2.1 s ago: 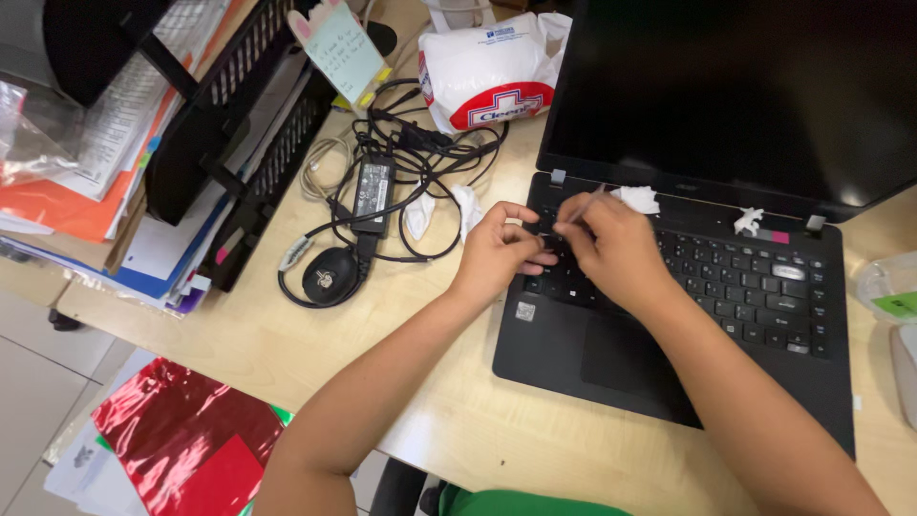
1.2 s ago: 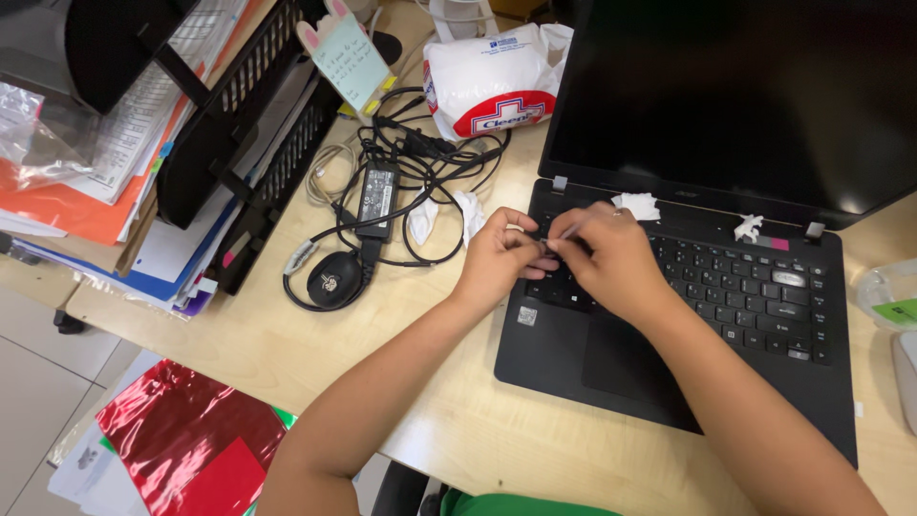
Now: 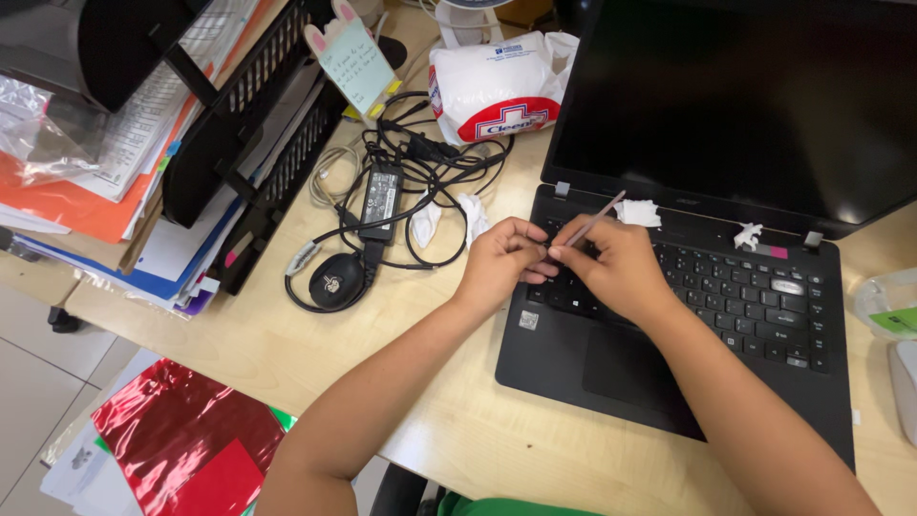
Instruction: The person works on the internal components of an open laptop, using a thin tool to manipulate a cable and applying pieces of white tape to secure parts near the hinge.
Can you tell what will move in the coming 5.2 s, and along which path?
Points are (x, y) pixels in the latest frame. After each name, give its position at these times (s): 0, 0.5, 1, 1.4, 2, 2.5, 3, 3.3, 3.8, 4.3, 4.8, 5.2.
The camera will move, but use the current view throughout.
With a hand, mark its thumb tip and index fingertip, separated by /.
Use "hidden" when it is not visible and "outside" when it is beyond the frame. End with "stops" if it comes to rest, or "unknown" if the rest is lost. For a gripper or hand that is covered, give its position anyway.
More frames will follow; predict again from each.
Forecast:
thin pink brush: (589, 225) (596, 217) (597, 215) (590, 211) (592, 216) (602, 216) (591, 223) (600, 214) (619, 201) (601, 208) (586, 216) (582, 226)
right hand: (555, 250)/(560, 245) (563, 245)/(567, 240) (561, 242)/(566, 238) (556, 246)/(562, 246) (558, 241)/(561, 237) (573, 231)/(574, 229) (565, 240)/(569, 234) (576, 230)/(574, 222) (586, 221)/(589, 205) (565, 230)/(570, 227) (554, 240)/(560, 235) (556, 231)/(557, 227)

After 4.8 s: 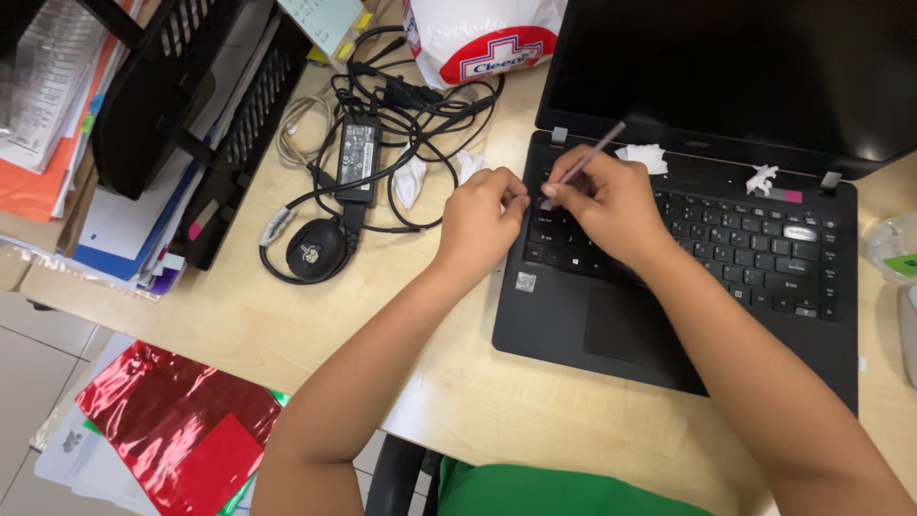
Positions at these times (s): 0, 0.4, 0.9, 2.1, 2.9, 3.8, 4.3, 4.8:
thin pink brush: (585, 161) (581, 173) (586, 166) (583, 161) (587, 157) (576, 181) (584, 170) (584, 168)
left hand: (523, 200)/(518, 193) (524, 193)/(517, 189) (526, 194)/(520, 190) (537, 202)/(533, 198) (539, 216)/(529, 211) stops
right hand: (549, 189)/(555, 184) (551, 180)/(553, 175) (551, 190)/(559, 184) (553, 191)/(558, 182) (560, 190)/(562, 181) (565, 199)/(560, 194) (566, 201)/(562, 191) (556, 194)/(556, 186)

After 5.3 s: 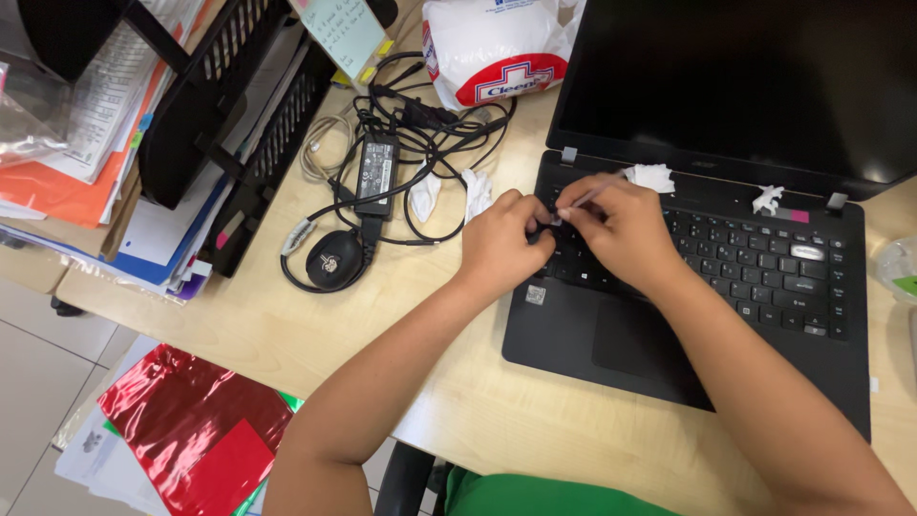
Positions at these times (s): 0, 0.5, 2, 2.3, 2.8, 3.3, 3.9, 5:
thin pink brush: (589, 195) (594, 189) (766, 174) (794, 192) (909, 236) (792, 204) (739, 213) (723, 193)
small crumpled white tissue scrap: (768, 199) (768, 199) (768, 199) (775, 195) (770, 196) (663, 208) (619, 199) (610, 215)
left hand: (548, 236)/(543, 225) (550, 234)/(545, 219) (719, 200)/(713, 199) (721, 191)/(725, 182) (732, 188)/(733, 175) (639, 203)/(638, 189) (605, 202)/(604, 191) (596, 217)/(595, 205)
right hand: (565, 210)/(565, 201) (565, 210)/(565, 200) (776, 182)/(770, 168) (796, 202)/(789, 184) (765, 206)/(771, 202) (668, 207)/(668, 199) (625, 199)/(621, 184) (626, 212)/(619, 210)

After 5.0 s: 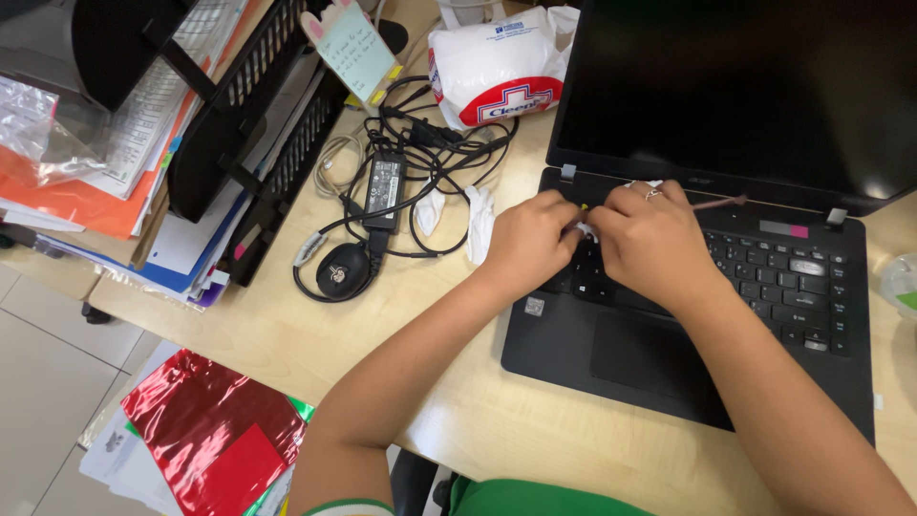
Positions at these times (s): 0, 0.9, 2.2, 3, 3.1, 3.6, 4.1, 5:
thin pink brush: (695, 206) (649, 161) (622, 186) (589, 188) (586, 187) (589, 183) (596, 174) (579, 179)
small crumpled white tissue scrap: (585, 229) (586, 217) (569, 225) (567, 233) (567, 233) (571, 238) (571, 237) (557, 241)
left hand: (578, 231)/(576, 220) (579, 223)/(579, 216) (553, 228)/(552, 223) (553, 225)/(550, 224) (555, 226)/(553, 225) (551, 235)/(556, 231) (562, 232)/(553, 229) (542, 229)/(545, 226)
right hand: (604, 227)/(597, 224) (595, 210)/(597, 204) (577, 221)/(573, 216) (579, 223)/(574, 218) (578, 222)/(571, 214) (578, 224)/(571, 218) (576, 222)/(576, 218) (557, 226)/(555, 217)

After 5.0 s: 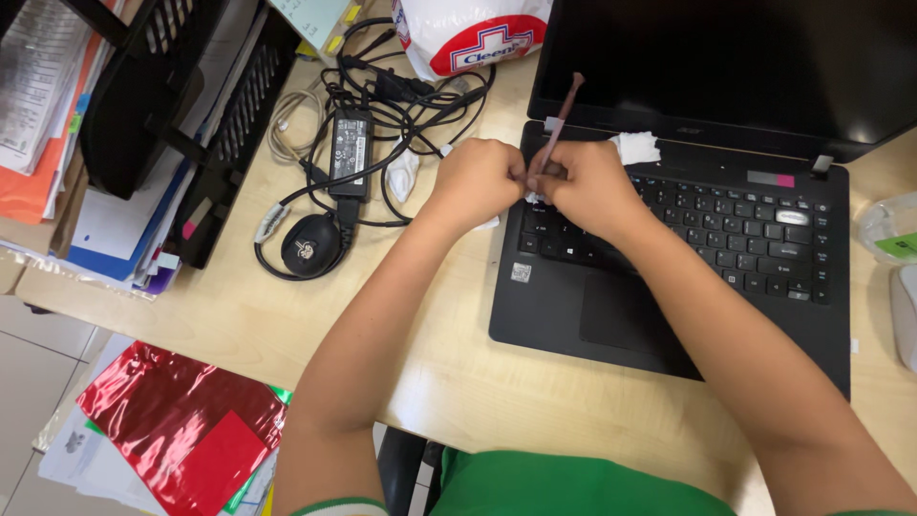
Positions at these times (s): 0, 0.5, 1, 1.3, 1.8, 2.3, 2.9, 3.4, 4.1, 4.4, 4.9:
thin pink brush: (556, 129) (560, 134) (564, 135) (559, 134) (568, 133) (561, 136) (566, 132) (586, 123) (598, 119) (563, 134) (531, 130)
small crumpled white tissue scrap: (534, 198) (531, 196) (534, 192) (533, 191) (535, 186) (535, 186) (542, 186) (549, 186) (532, 166) (530, 169) (536, 176)
left hand: (517, 185)/(520, 182) (517, 183)/(518, 180) (521, 186)/(522, 180) (523, 182)/(520, 178) (524, 186)/(519, 180) (524, 181)/(517, 180) (534, 180)/(529, 182) (537, 191)/(536, 187) (514, 169)/(513, 169) (516, 168)/(513, 168) (521, 181)/(522, 179)
right hand: (534, 182)/(532, 172) (535, 183)/(533, 175) (539, 174)/(534, 166) (541, 177)/(537, 167) (541, 176)/(542, 168) (542, 178)/(543, 170) (556, 176)/(553, 168) (554, 174)/(556, 163) (557, 167)/(561, 161) (539, 179)/(541, 169) (553, 158)/(543, 129)

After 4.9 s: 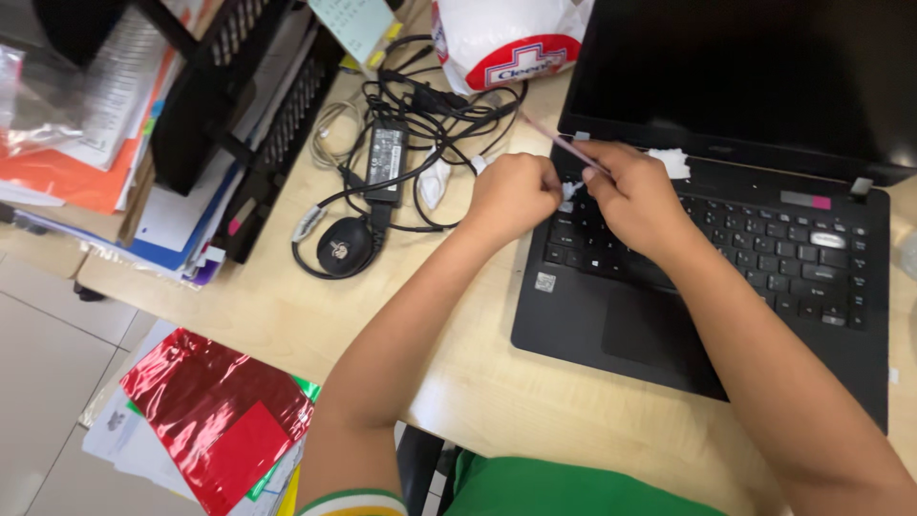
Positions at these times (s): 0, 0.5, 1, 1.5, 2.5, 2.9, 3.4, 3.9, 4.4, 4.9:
thin pink brush: (566, 145) (603, 134) (624, 136) (608, 164) (617, 151) (607, 157) (605, 159) (611, 157) (602, 157) (602, 157)
small crumpled white tissue scrap: (569, 189) (578, 177) (546, 183) hidden hidden hidden hidden hidden hidden hidden
left hand: (554, 194)/(555, 192) (562, 180)/(559, 182) (527, 194)/(523, 183) (535, 186)/(541, 183) (536, 186)/(550, 179) (538, 184)/(546, 177) (536, 186)/(548, 180) (549, 188)/(551, 184) (553, 200)/(556, 195) (549, 199)/(555, 193)
right hand: (587, 173)/(578, 145) (591, 164)/(593, 133) (586, 170)/(597, 161) (576, 186)/(584, 183) (576, 172)/(585, 170) (570, 183)/(579, 181) (574, 184)/(582, 178) (569, 182)/(578, 180) (575, 194)/(582, 186) (576, 186)/(584, 179)

